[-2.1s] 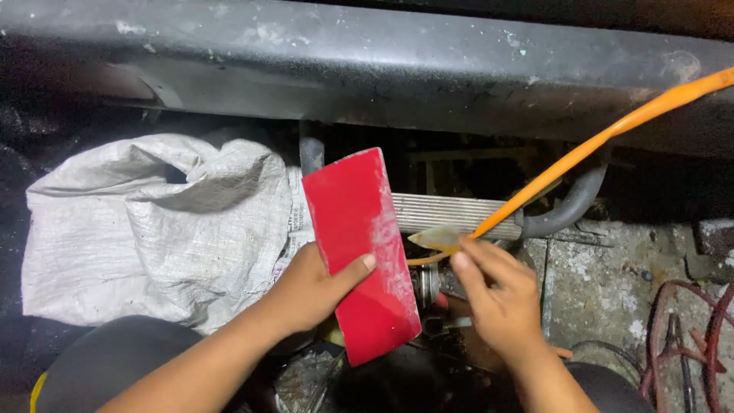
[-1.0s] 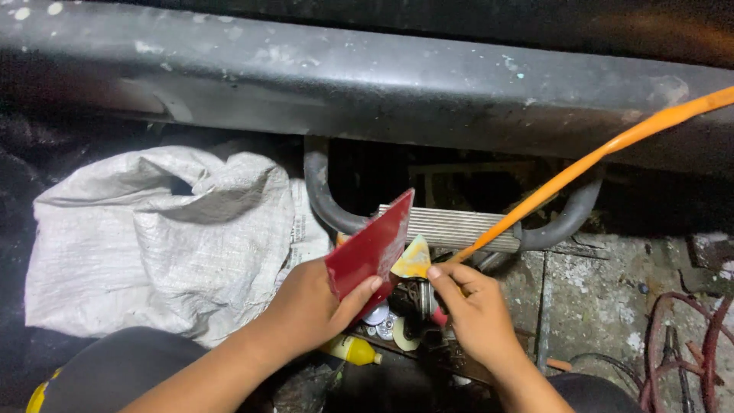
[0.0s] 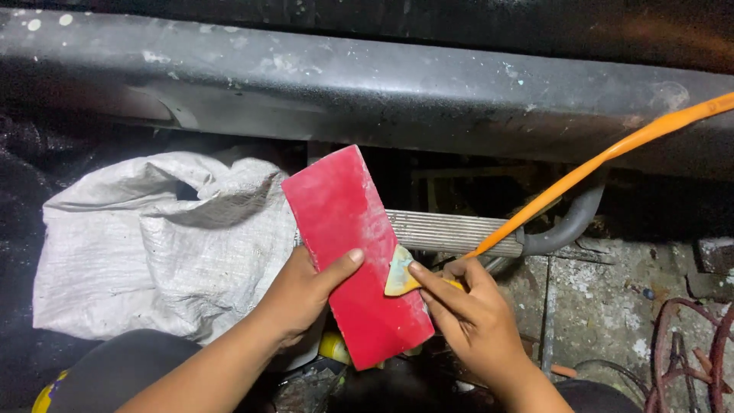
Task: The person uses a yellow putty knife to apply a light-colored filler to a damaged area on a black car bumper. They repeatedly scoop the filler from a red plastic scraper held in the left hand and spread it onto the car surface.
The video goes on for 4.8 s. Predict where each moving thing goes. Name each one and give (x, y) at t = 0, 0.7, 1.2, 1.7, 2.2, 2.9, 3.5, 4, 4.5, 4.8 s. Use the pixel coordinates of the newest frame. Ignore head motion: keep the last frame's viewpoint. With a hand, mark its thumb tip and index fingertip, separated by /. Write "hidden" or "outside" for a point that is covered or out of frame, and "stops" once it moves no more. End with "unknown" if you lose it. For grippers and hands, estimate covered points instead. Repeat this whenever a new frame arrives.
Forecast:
red rectangular plastic scraper: (357, 256) (352, 256) (333, 227) (355, 243) (345, 233) (362, 264) (367, 269) (373, 276) (374, 282) (377, 284)
yellow putty knife: (419, 280) (435, 266) (428, 276) (419, 276) (427, 276) stops
left hand: (359, 253)/(365, 242) (346, 243)/(352, 229) (345, 242)/(353, 239) (366, 261)/(376, 263) (359, 257)/(365, 265) (383, 287)/(393, 272) (387, 293)/(396, 287) (391, 302)/(403, 290) (394, 308)/(399, 301) (397, 312)/(400, 293)
right hand: (430, 294)/(416, 264) (446, 276)/(430, 253) (431, 288)/(426, 269) (419, 282)/(419, 291) (430, 285)/(432, 288) (424, 284)/(421, 282) (427, 285)/(423, 285) (430, 282)/(431, 288) stops

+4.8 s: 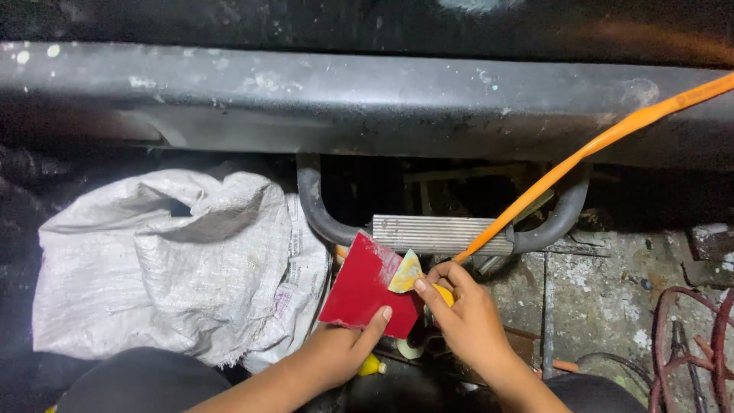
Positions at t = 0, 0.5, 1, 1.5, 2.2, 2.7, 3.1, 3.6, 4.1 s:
red rectangular plastic scraper: (370, 288) (375, 291) (375, 293) (375, 293) (356, 270) (354, 273) (345, 258) (367, 278) (364, 284)
yellow putty knife: (420, 282) (419, 283) (419, 285) (417, 284) (419, 271) (426, 264) (436, 274) (428, 277) (439, 274)
left hand: (390, 315)/(394, 296) (391, 318)/(398, 301) (390, 319)/(397, 305) (392, 321)/(400, 297) (363, 270)/(364, 255) (363, 277)/(364, 257) (362, 280)/(365, 275) (383, 300)/(386, 294) (378, 290)/(380, 285)
right hand: (420, 283)/(428, 290) (419, 284)/(428, 293) (419, 285)/(425, 294) (415, 284)/(416, 296) (433, 289)/(415, 264) (439, 280)/(421, 256) (442, 278)/(432, 284) (431, 279)/(425, 293) (442, 281)/(434, 276)

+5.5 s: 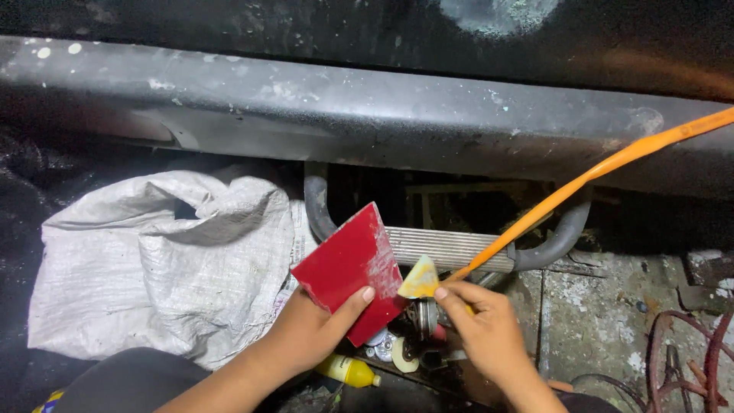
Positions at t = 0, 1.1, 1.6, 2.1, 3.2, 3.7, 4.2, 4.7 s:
red rectangular plastic scraper: (354, 272) (362, 295) (365, 299) (362, 279) (354, 274) (351, 259) (357, 259) (357, 257)
yellow putty knife: (436, 289) (441, 280) (432, 281) (428, 287) (437, 267) (543, 119) (507, 62) (505, 65)
left hand: (369, 294)/(372, 286) (371, 293)/(371, 292) (371, 300)/(376, 283) (374, 305)/(370, 262) (360, 275)/(360, 265) (353, 254)/(353, 239) (365, 260)/(362, 241) (365, 259)/(364, 247)
right hand: (438, 294)/(429, 287) (446, 294)/(435, 274) (436, 294)/(429, 271) (432, 291)/(423, 291) (443, 278)/(437, 265) (536, 149)/(553, 104) (476, 75)/(518, 51) (478, 78)/(502, 57)

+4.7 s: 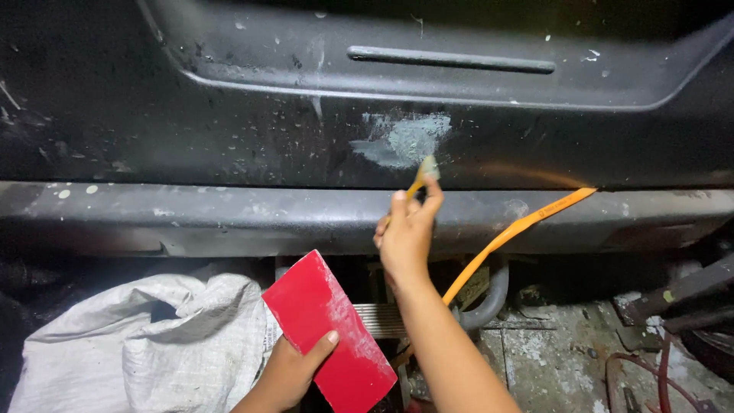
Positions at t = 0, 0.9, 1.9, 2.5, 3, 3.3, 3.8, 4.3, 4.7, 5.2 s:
red rectangular plastic scraper: (329, 334) (322, 327) (326, 323) (312, 315) (302, 314) (310, 324) (318, 330) (327, 338) (332, 342) (339, 350)
yellow putty knife: (419, 184) (433, 178) (423, 178) (384, 329) (391, 337) (390, 335) (390, 339) (387, 342) (382, 343) (380, 345)
left hand: (335, 335)/(334, 324) (326, 325)/(321, 316) (326, 323)/(328, 322) (313, 314)/(316, 315) (308, 320)/(316, 310) (322, 335)/(328, 328) (328, 339)/(332, 334) (338, 346)/(342, 342) (342, 353)/(349, 347) (351, 362)/(358, 351)
right hand: (403, 193)/(417, 178) (416, 191)/(433, 173) (407, 190)/(420, 175) (392, 332)/(382, 334) (397, 344)/(387, 324) (397, 342)/(389, 319) (395, 344)/(388, 323) (390, 348)/(385, 327) (385, 349)/(380, 328) (384, 348)/(377, 329)

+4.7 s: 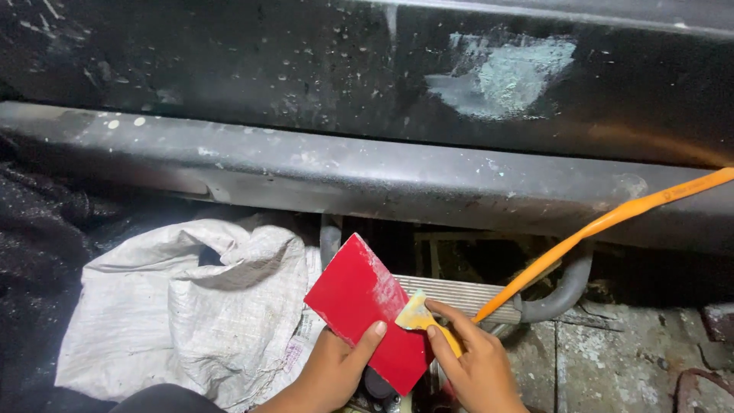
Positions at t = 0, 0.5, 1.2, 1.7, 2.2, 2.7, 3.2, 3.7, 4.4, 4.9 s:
red rectangular plastic scraper: (372, 312) (378, 322) (388, 336) (383, 366) (367, 307) (356, 296) (329, 274) (324, 270) (361, 306) (366, 308)
yellow putty knife: (427, 322) (424, 324) (422, 322) (495, 294) (474, 322) (456, 332) (434, 315) (429, 323) (425, 319) (445, 312)
left hand: (381, 326)/(390, 320) (390, 338)/(400, 326) (404, 354)/(413, 324) (390, 375)/(393, 321) (352, 316)/(373, 306) (365, 310)/(377, 303) (344, 290)/(350, 281) (338, 285)/(349, 278) (370, 318)/(379, 318) (370, 316)/(373, 313)
right hand: (431, 330)/(425, 305) (429, 329)/(423, 306) (424, 333)/(419, 306) (494, 319)/(501, 288) (423, 353)/(459, 358) (415, 342)/(445, 360) (435, 330)/(437, 312) (431, 336)/(430, 317) (432, 331)/(421, 311) (452, 320)/(440, 313)

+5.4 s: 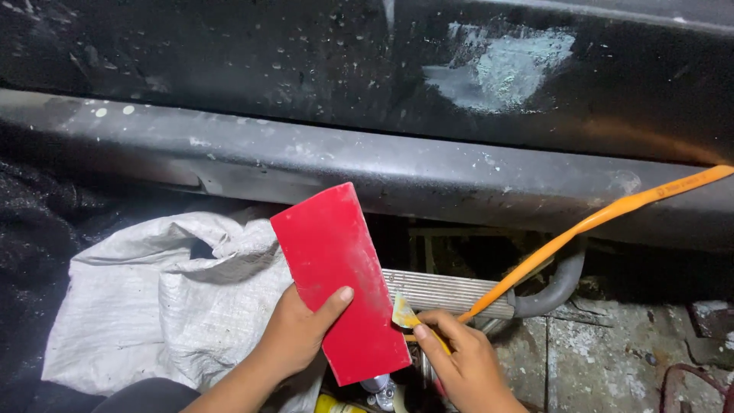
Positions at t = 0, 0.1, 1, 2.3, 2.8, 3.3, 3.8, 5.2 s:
red rectangular plastic scraper: (341, 283) (346, 289) (347, 289) (349, 271) (343, 267) stops
yellow putty knife: (415, 322) (415, 321) (412, 316) (492, 199) (495, 142) (497, 132) (488, 122) (511, 108)
left hand: (348, 291)/(352, 282) (353, 297)/(356, 288) (360, 307)/(365, 311) (354, 283)/(357, 290) (342, 270)/(344, 265) (343, 269)/(345, 273) (344, 270)/(350, 272) (344, 271)/(355, 279)
right hand: (421, 327)/(411, 329) (420, 326)/(411, 328) (412, 329)/(415, 317) (489, 221)/(506, 185) (476, 178)/(495, 132) (471, 168)/(502, 122) (456, 162)/(490, 114) (476, 136)/(522, 91)

